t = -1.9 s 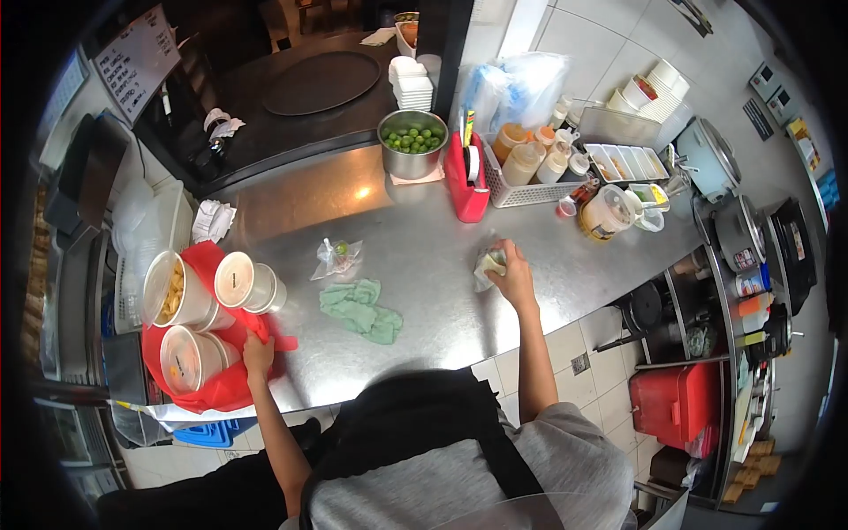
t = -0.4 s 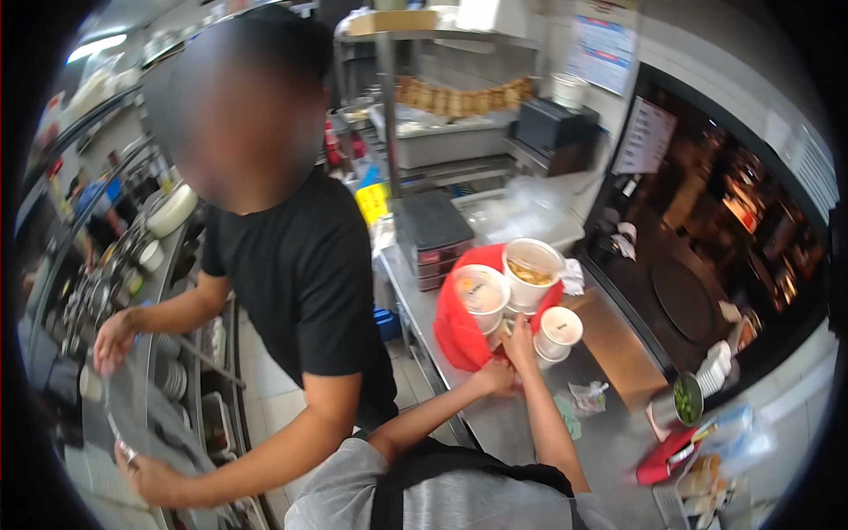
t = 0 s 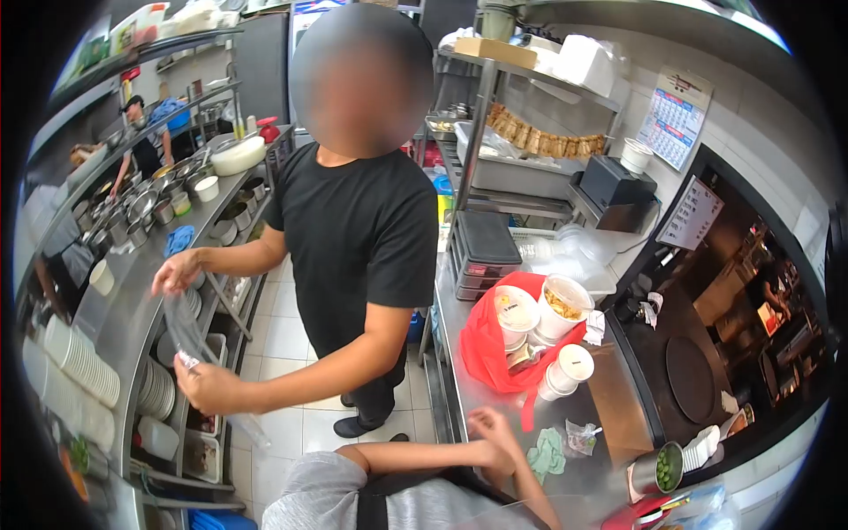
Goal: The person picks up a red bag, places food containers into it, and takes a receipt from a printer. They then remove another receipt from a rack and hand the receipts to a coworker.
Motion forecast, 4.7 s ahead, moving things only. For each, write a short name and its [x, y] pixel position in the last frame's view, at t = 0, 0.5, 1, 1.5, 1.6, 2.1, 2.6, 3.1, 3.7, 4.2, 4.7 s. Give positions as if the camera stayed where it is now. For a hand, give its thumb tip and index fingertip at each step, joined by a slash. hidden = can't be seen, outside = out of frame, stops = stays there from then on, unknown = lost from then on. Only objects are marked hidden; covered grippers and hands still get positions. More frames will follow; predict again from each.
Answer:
green cloth: [546, 454] [546, 454] [542, 458] [565, 509] [568, 519] stops
left hand: [492, 491]/[488, 475] [440, 487]/[450, 481] [334, 500]/[335, 485] outside outside unknown
right hand: [470, 422]/[469, 415] [425, 439]/[393, 460] [540, 466]/[560, 458] [562, 524]/[579, 512] outside/[584, 523] unknown

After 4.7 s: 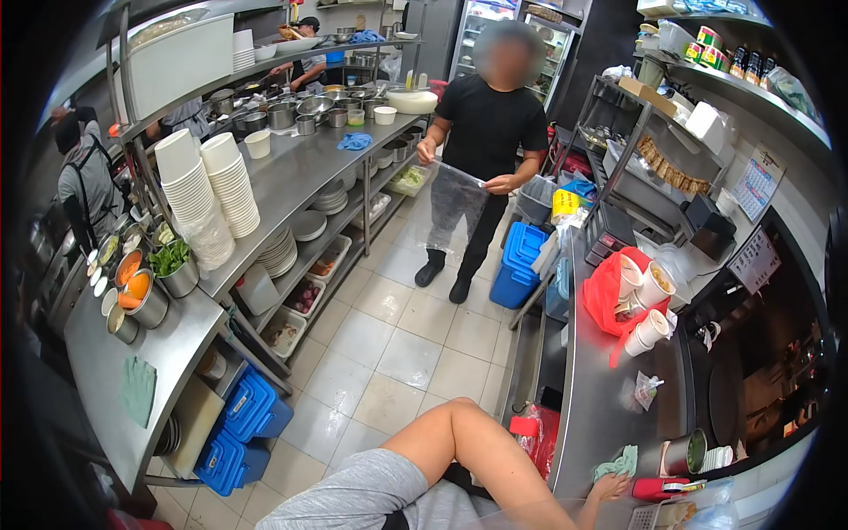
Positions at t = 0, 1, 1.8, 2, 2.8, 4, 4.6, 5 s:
left hand: outside outside [352, 376]/[353, 377] [284, 455]/[288, 459] [366, 465]/[362, 465] [371, 470]/[367, 470] stops

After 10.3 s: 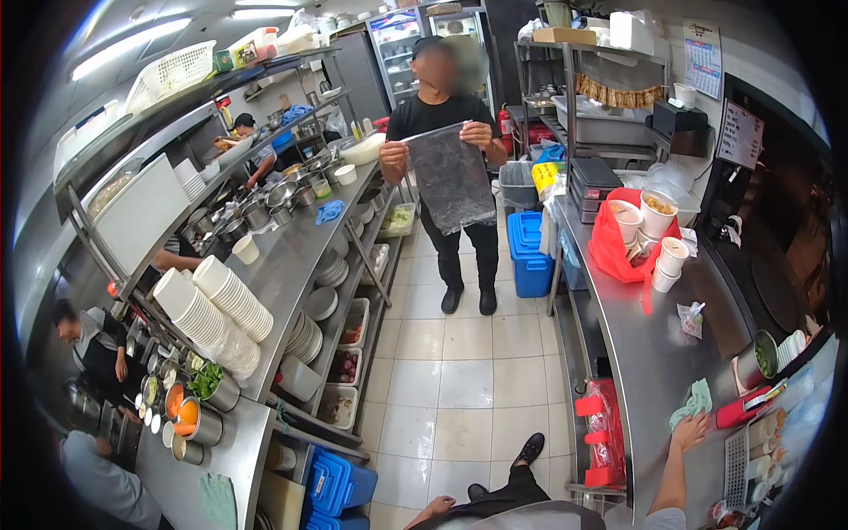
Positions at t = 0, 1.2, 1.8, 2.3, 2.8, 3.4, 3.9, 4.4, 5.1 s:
white printed receipt: hidden [673, 99] [673, 99] [611, 124] [606, 164] [606, 168] [610, 158] [670, 224] [645, 258]
white printed receipt: hidden hidden hidden [666, 93] [666, 93] [666, 93] [616, 112] [677, 186] [634, 233]
left hand: [458, 500]/[453, 501] [520, 379]/[519, 379] [604, 177]/[610, 178] [611, 126]/[612, 122] [609, 163]/[602, 144] [604, 166]/[607, 160] [598, 141]/[613, 150] [666, 210]/[666, 205] [625, 249]/[620, 245]
right hand: [692, 419]/[705, 409] [726, 297]/[731, 287] [658, 115]/[660, 105] [623, 121]/[618, 118] [671, 114]/[671, 106] [670, 109]/[672, 109] [623, 124]/[622, 122] [703, 215]/[697, 204] unknown

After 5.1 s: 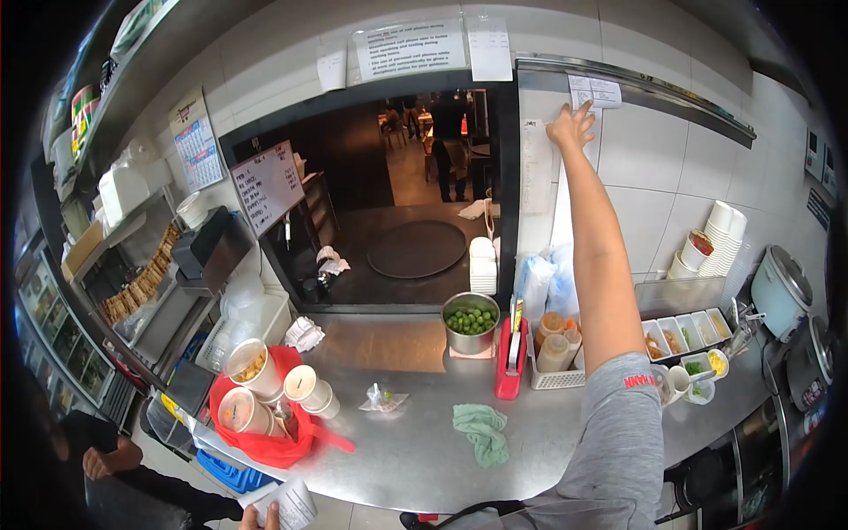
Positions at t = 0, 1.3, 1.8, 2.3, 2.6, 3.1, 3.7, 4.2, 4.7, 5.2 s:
white printed receipt: [292, 505] [351, 475] [361, 468] [364, 459] [376, 430] [430, 210] [600, 92] hidden hidden hidden
white printed receipt: [258, 497] [320, 466] [332, 467] [334, 456] [338, 425] [374, 371] [329, 455] [370, 491] hidden hidden
small white order ticket: [603, 93] [604, 88] [595, 100] [570, 89] [571, 92] [571, 92] [571, 92] hidden hidden hidden
left hand: [273, 506]/[266, 502] [337, 476]/[331, 477] [346, 470]/[341, 472] [347, 463]/[344, 463] [355, 436]/[349, 438] [391, 383]/[373, 367] [328, 461]/[317, 448] [378, 504]/[348, 467] outside unknown
right hand: [553, 128]/[569, 103] [596, 96]/[611, 87] [606, 117]/[602, 104] [581, 104]/[575, 87] [505, 157]/[492, 145] [474, 209]/[462, 204] [597, 102]/[597, 88] [437, 453]/[394, 432] outside unknown

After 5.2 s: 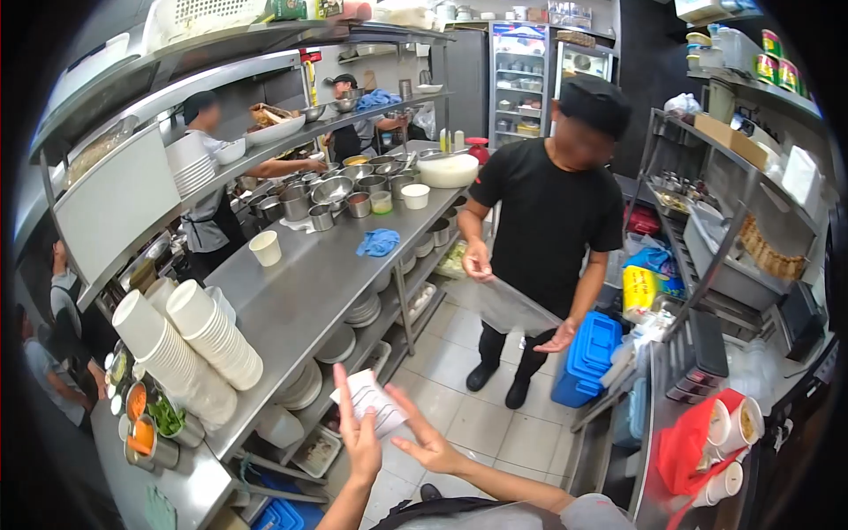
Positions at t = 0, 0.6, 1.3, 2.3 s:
white printed receipt: [370, 404] [371, 155] [364, 38] hidden
left hand: [377, 414]/[345, 374] [344, 280]/[327, 267] [344, 268]/[334, 260] [346, 277]/[338, 267]
right hand: [398, 443]/[398, 398] [371, 177]/[374, 162] [363, 45]/[364, 38] [483, 459]/[486, 460]

